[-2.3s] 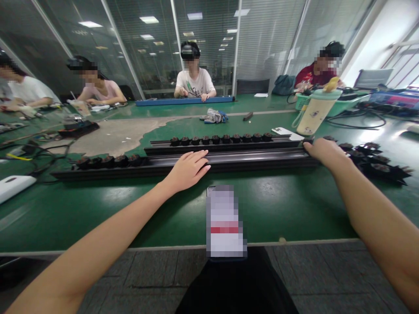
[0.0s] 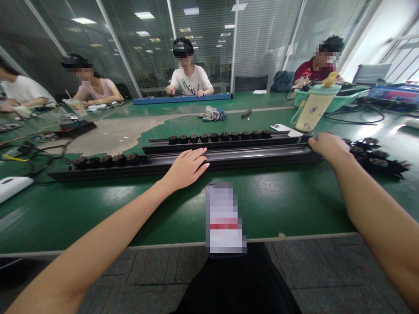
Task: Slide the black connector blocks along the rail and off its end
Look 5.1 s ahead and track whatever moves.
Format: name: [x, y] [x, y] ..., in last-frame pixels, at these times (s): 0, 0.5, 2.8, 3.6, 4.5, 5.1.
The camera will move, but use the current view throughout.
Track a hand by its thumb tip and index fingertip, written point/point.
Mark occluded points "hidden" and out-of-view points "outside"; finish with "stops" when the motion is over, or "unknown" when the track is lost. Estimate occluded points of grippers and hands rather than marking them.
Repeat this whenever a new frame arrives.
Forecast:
left hand: [208, 165]/[208, 163] [208, 165]/[207, 162] [167, 147]/[154, 154] [169, 149]/[155, 154] [154, 155]/[143, 155] [151, 159]/[147, 158]

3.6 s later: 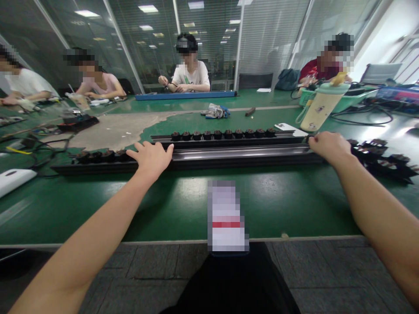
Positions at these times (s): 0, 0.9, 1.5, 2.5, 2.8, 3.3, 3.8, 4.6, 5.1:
black connector block: [134, 154] hidden hidden hidden [166, 148] [170, 149] [172, 149] [174, 151] [178, 152]
left hand: [172, 145]/[158, 150] [156, 151]/[146, 151] [154, 155]/[150, 153] [162, 150]/[158, 151] [168, 150]/[163, 150] [174, 150]/[167, 148] [177, 148]/[170, 146] [180, 150]/[173, 151] [183, 152]/[176, 149]
right hand: [310, 138]/[314, 144] [309, 138]/[314, 144] [310, 138]/[314, 144] [309, 138]/[314, 145] [309, 138]/[314, 145] [310, 139]/[316, 145] [294, 137]/[300, 141] [289, 143]/[293, 146] [288, 144]/[293, 148]

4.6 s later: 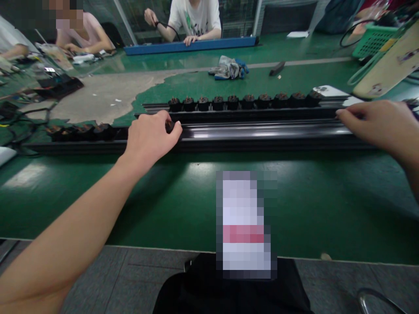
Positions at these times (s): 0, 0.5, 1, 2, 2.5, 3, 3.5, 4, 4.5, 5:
black connector block: [170, 126] [175, 128] [179, 127] [181, 128] [185, 128] [188, 127] [201, 127] [198, 127] [198, 126] [202, 127]
left hand: [179, 125]/[170, 125] [183, 128]/[174, 124] [189, 127]/[179, 125] [193, 128]/[182, 125] [197, 129]/[185, 127] [199, 131]/[185, 121] [204, 134]/[197, 127] [203, 134]/[193, 131] [202, 133]/[195, 129] [204, 133]/[197, 129]
right hand: [339, 116]/[341, 122] [339, 118]/[342, 125] [339, 118]/[345, 125] [340, 117]/[343, 126] [340, 117]/[343, 125] [339, 118]/[343, 125] [340, 117]/[345, 126] [334, 116]/[336, 127] [331, 114]/[330, 127] [333, 114]/[331, 127]

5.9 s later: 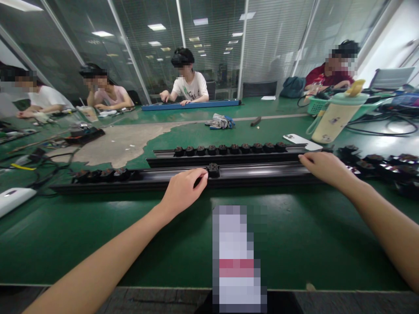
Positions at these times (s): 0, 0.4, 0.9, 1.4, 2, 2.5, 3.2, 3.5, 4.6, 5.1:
black connector block: [213, 170] [217, 170] [219, 169] [219, 170] [219, 170] [222, 169] [233, 169] [233, 169] [240, 169] [243, 168]
left hand: [206, 176]/[208, 177] [207, 177]/[211, 175] [211, 179]/[214, 175] [212, 179]/[215, 176] [211, 179]/[215, 176] [213, 182]/[217, 176] [216, 186]/[226, 177] [220, 195]/[226, 178] stops
right hand: [300, 157]/[305, 166] [300, 157]/[305, 166] [299, 157]/[304, 166] [291, 157]/[296, 165] [272, 165]/[269, 167] [258, 177]/[256, 176] [251, 186]/[242, 172] [251, 186]/[240, 175] [254, 183]/[247, 176] [255, 181]/[249, 178]

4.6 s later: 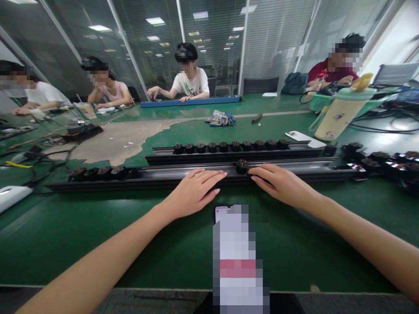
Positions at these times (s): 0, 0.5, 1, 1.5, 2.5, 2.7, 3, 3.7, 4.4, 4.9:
black connector block: [242, 167] [244, 166] [247, 166] [251, 166] [262, 165] [265, 165] [267, 164] [271, 165] [279, 164] [281, 164]
right hand: [256, 181]/[248, 175] [257, 179]/[251, 176] [257, 179]/[255, 178] [260, 176]/[262, 179] [269, 172]/[277, 177] [271, 171]/[279, 176] [273, 171]/[281, 175] [277, 170]/[286, 175] [286, 169]/[293, 174] [288, 168]/[298, 174]

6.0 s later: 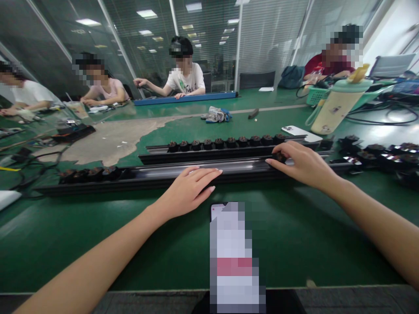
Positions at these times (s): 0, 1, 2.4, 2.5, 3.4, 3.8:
black connector block: [280, 158] [288, 158] [297, 156] [297, 155] [304, 154] [306, 153]
right hand: [269, 163]/[273, 156] [278, 159]/[284, 157] [286, 157]/[292, 154] [285, 155]/[293, 155] [292, 155]/[302, 155] [294, 156]/[302, 155]

